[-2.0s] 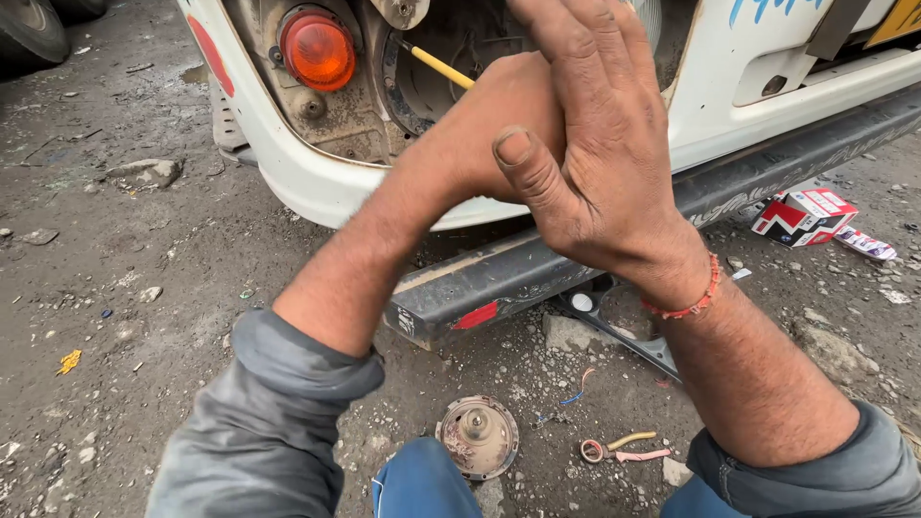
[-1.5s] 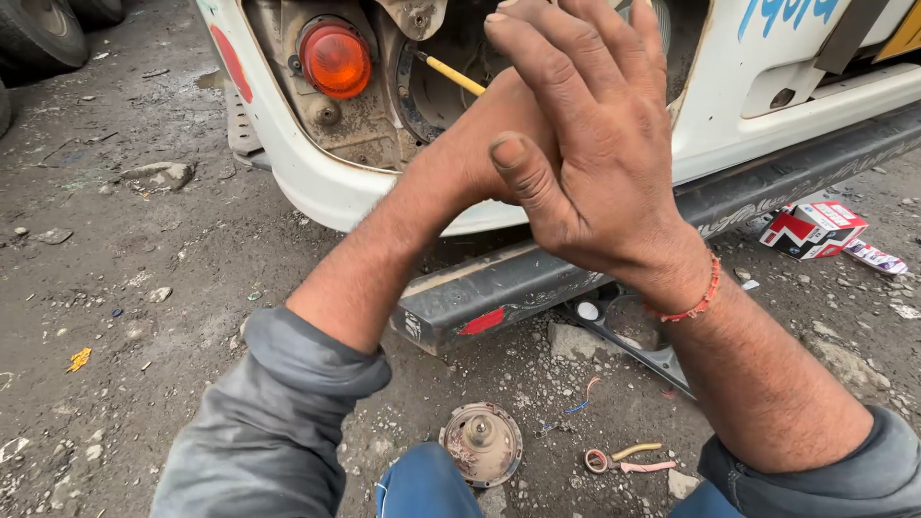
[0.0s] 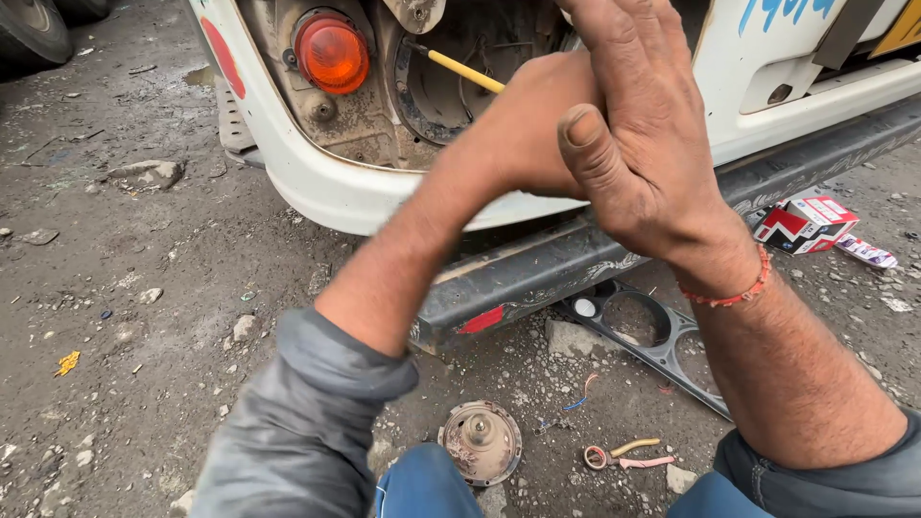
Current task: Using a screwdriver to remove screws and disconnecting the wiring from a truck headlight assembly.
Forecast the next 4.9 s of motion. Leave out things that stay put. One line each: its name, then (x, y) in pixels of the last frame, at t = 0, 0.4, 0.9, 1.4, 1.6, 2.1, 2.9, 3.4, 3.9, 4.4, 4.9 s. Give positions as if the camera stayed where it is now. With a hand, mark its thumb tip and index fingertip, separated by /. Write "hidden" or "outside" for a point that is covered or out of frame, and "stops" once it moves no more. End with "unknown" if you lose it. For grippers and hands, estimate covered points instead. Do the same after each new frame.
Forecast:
screwdriver with green handle and yellow shaft: (498, 88) (506, 91) (487, 91) (497, 81) (486, 74) (498, 81) (499, 94) (486, 93) (469, 97) (458, 88) (447, 80)
left hand: (630, 135)/(621, 91) (634, 135)/(609, 91) (623, 140)/(596, 88) (618, 142)/(598, 88) (611, 139)/(604, 99) (625, 142)/(620, 110) (609, 187)/(597, 145) (598, 187)/(593, 141) (578, 136)/(573, 93) (558, 146)/(564, 80) (576, 157)/(548, 87)
right hand: (557, 132)/outside (538, 128)/outside (496, 134)/outside (509, 131)/outside (534, 131)/outside (550, 119)/outside (535, 124)/outside (516, 151)/(518, 2) (479, 171)/(489, 16) (418, 200)/(425, 47) (383, 217)/(390, 70)

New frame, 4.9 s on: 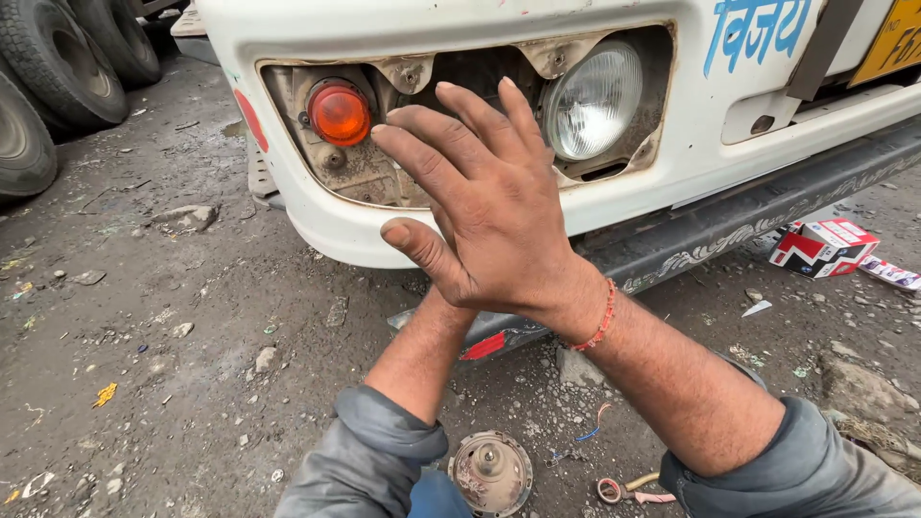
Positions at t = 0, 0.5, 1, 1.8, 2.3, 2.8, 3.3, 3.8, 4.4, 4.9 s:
screwdriver with green handle and yellow shaft: (436, 132) (429, 127) (498, 154) (482, 159) (474, 167) (474, 175) (463, 163) (479, 164) (481, 162) (480, 172)
left hand: (532, 185)/(509, 135) (510, 182)/(490, 146) (479, 148)/(507, 130) (465, 147)/(485, 155) (458, 157)/(484, 153) (456, 153)/(482, 165) (448, 152)/(472, 145) (453, 141)/(479, 154) (460, 155)/(485, 137) (459, 152)/(484, 151)
right hand: (381, 229)/(385, 132) (494, 215)/(463, 153) (508, 170)/(504, 178) (494, 200)/(505, 189) (490, 220)/(500, 184) (491, 213)/(481, 174) (485, 191)/(468, 189) (492, 188)/(475, 189) (501, 201)/(485, 205) (491, 218)/(483, 217)

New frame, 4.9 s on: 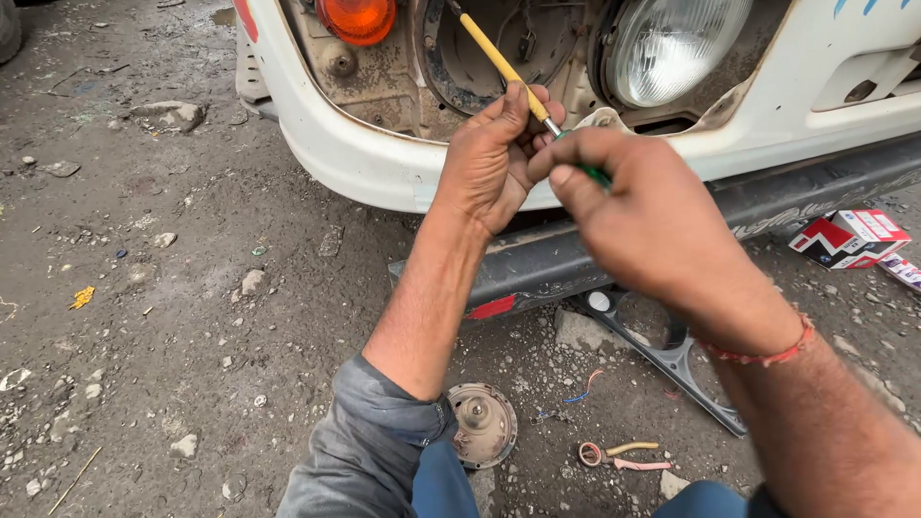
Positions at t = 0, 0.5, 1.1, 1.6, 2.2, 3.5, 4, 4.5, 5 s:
screwdriver with green handle and yellow shaft: (541, 114) (528, 112) (553, 159) (542, 219) (541, 200) (538, 215) (528, 215) (530, 209) (522, 203)
left hand: (514, 84)/(543, 89) (506, 82)/(531, 100) (532, 126)/(551, 130) (489, 135)/(497, 128) (477, 126)/(488, 119) (518, 170)/(530, 174) (510, 174)/(521, 188) (518, 174)/(531, 183) (507, 168)/(523, 181)
right hand: (554, 174)/(540, 172) (549, 206)/(537, 182) (571, 235)/(573, 191) (572, 289)/(586, 253) (606, 295)/(621, 269) (574, 312)/(609, 298) (571, 319)/(600, 304) (566, 299)/(598, 290) (553, 297)/(592, 295)

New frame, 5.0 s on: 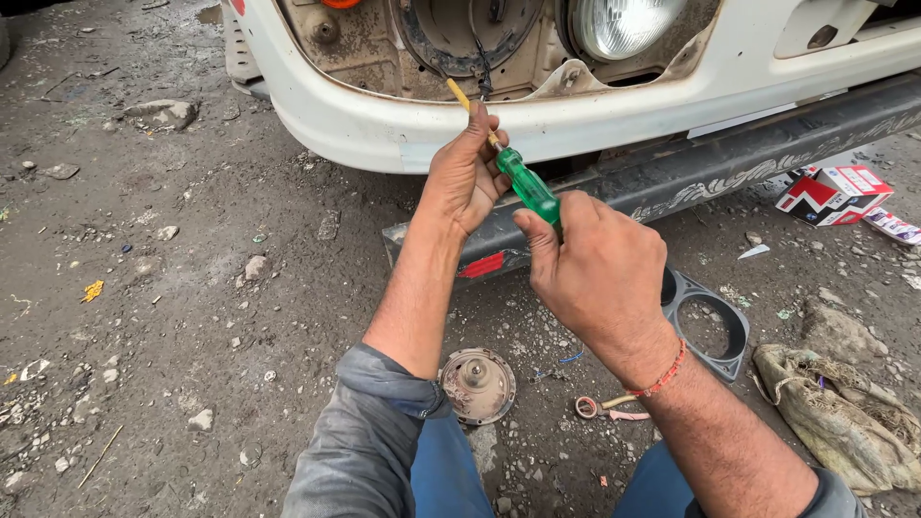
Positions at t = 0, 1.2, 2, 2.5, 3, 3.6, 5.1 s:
screwdriver with green handle and yellow shaft: (494, 140) (504, 132) (502, 139) (506, 131) (506, 140) (523, 133) (505, 150)
left hand: (479, 111)/(497, 125) (492, 117)/(506, 124) (493, 111)/(505, 116) (494, 128)/(507, 113) (495, 123)/(511, 130) (500, 128)/(523, 128) (498, 159)/(528, 146)
right hand: (523, 219)/(560, 216) (539, 205)/(570, 188) (537, 210)/(573, 183) (543, 194)/(583, 189) (534, 195)/(547, 157) (541, 171)/(539, 174) (537, 215)/(523, 153)

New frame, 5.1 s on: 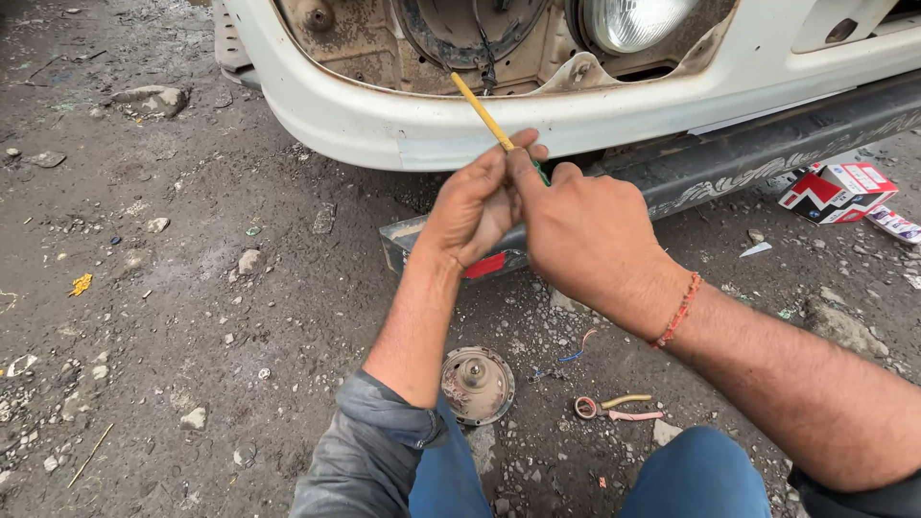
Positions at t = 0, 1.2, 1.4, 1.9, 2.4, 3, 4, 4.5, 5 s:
screwdriver with green handle and yellow shaft: (508, 145) (561, 162) (559, 167) (559, 155) (558, 146) (566, 148) (561, 154) stops
left hand: (501, 154)/(532, 141) (516, 103)/(524, 101) (517, 103)/(527, 102) (508, 103)/(525, 100) (546, 128)/(560, 144) (562, 125)/(566, 147) (556, 123)/(562, 140) stops
right hand: (540, 213)/(527, 149) (606, 229)/(616, 199) (601, 237)/(607, 206) (609, 224)/(602, 191) (612, 216)/(637, 191) (627, 214)/(649, 216) (607, 203)/(612, 196) (598, 190)/(593, 194) (588, 198)/(592, 192)

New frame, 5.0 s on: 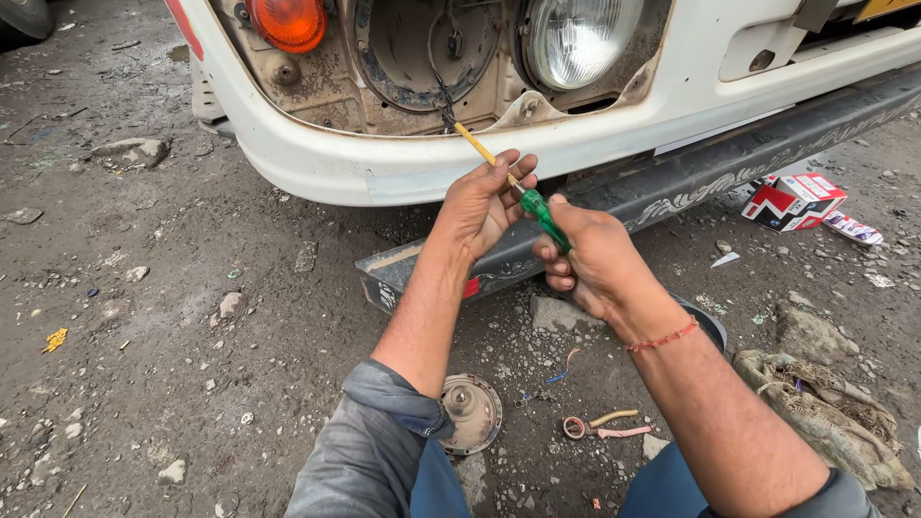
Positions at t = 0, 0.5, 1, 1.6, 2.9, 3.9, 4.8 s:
right hand: (541, 218)/(547, 212) (541, 218)/(538, 207) (554, 204)/(550, 211) (529, 230)/(546, 203) (529, 209)/(541, 197) (526, 230)/(541, 197) (532, 219)/(546, 205)

